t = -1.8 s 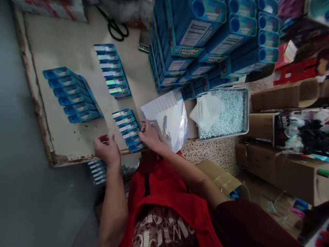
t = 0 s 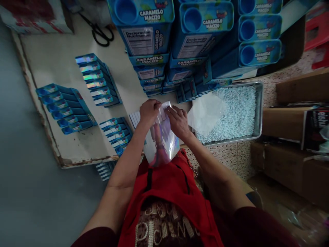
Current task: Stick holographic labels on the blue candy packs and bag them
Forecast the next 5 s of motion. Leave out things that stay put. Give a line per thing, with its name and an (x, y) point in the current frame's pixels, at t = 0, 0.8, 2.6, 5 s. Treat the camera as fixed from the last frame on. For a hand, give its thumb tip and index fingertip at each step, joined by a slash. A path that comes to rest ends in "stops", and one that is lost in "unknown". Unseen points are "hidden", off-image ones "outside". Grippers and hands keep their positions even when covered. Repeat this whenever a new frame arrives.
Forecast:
holographic label sheet: (160, 135) (153, 128) stops
holographic label strip: (166, 106) (141, 140) (121, 148) (121, 148)
holographic label strip: hidden hidden (119, 172) (120, 158)
left hand: (159, 105)/(161, 106) (140, 138)/(142, 136) (112, 166)/(124, 161) unknown
right hand: (171, 117)/(162, 110) (144, 144)/(149, 144) (120, 149)/(133, 148) (132, 150)/(133, 148)

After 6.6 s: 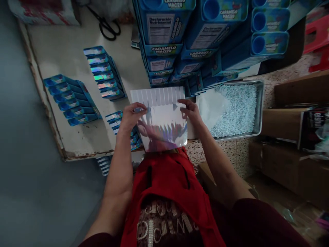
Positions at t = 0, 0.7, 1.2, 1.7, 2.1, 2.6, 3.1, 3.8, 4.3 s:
holographic label sheet: (160, 119) (159, 130) (163, 137) (161, 137) (166, 145) (158, 126) (162, 123) (150, 119) (143, 120)
holographic label strip: hidden hidden hidden hidden hidden hidden hidden (121, 122) (11, 98)
left hand: (147, 110)/(143, 107) (140, 114)/(137, 114) (144, 119)/(145, 121) unknown
right hand: (180, 109)/(178, 101) (175, 113)/(177, 109) (151, 118)/(148, 120) (170, 117)/(177, 118) (184, 126)/(188, 128) (153, 111)/(150, 103) (138, 129)/(130, 122) (120, 123)/(126, 123) outside/(34, 100)

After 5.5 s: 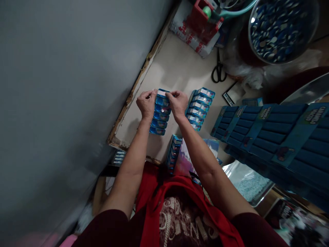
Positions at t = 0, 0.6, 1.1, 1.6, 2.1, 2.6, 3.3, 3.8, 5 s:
holographic label strip: hidden (168, 112) (162, 107) (161, 101) (166, 103) stops
holographic label strip: hidden hidden hidden hidden hidden hidden (192, 154) (186, 138) (172, 123)
left hand: (157, 88)/(156, 94) (165, 109)/(163, 110) (159, 103)/(155, 106) (157, 98)/(153, 98) unknown
right hand: (166, 92)/(168, 96) (172, 88)/(177, 96) (167, 101)/(175, 102) (164, 98)/(170, 99) (175, 107)/(181, 103) (199, 146)/(197, 138) (190, 158)/(188, 156) (187, 146)/(189, 136) (176, 123)/(177, 124)

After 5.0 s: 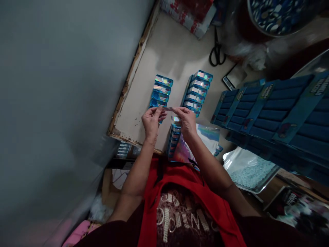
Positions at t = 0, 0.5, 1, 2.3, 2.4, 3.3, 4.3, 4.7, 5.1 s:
holographic label strip: (168, 108) (156, 96) (158, 96) stops
holographic label strip: (176, 119) (159, 106) (162, 106) (152, 102) (153, 102) (158, 104) stops
holographic label strip: hidden hidden hidden hidden hidden hidden (196, 131) (197, 144) (198, 132)
left hand: (163, 104)/(161, 109) (150, 92)/(148, 95) (152, 93)/(146, 96) (147, 98)/(145, 99) (148, 98)/(146, 99) (195, 128)/(195, 128) (195, 130)/(194, 131) (192, 126)/(192, 127) (180, 119)/(191, 129)
right hand: (172, 107)/(174, 109) (160, 94)/(161, 98) (161, 91)/(170, 97) (158, 100)/(164, 99) (158, 100)/(164, 99) (205, 130)/(204, 125) (198, 135)/(198, 129) (200, 144)/(203, 147) (208, 138)/(206, 139)

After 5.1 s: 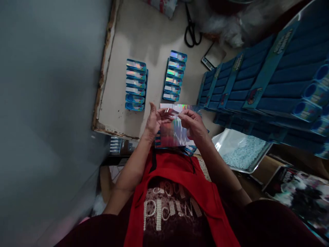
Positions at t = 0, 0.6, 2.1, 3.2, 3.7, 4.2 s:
holographic label strip: (174, 112) (133, 104) (137, 97) stops
holographic label strip: hidden (147, 117) (132, 107) (130, 106) (137, 105) (132, 107)
left hand: (152, 100)/(170, 111) (129, 102)/(129, 102) (130, 112)/(130, 110) (124, 103)/(124, 104) (129, 102)/(128, 102) unknown
right hand: (178, 114)/(181, 118) (136, 101)/(143, 108) (126, 96)/(140, 101) (133, 105)/(139, 103) (143, 105)/(148, 101) (141, 121)/(144, 120)

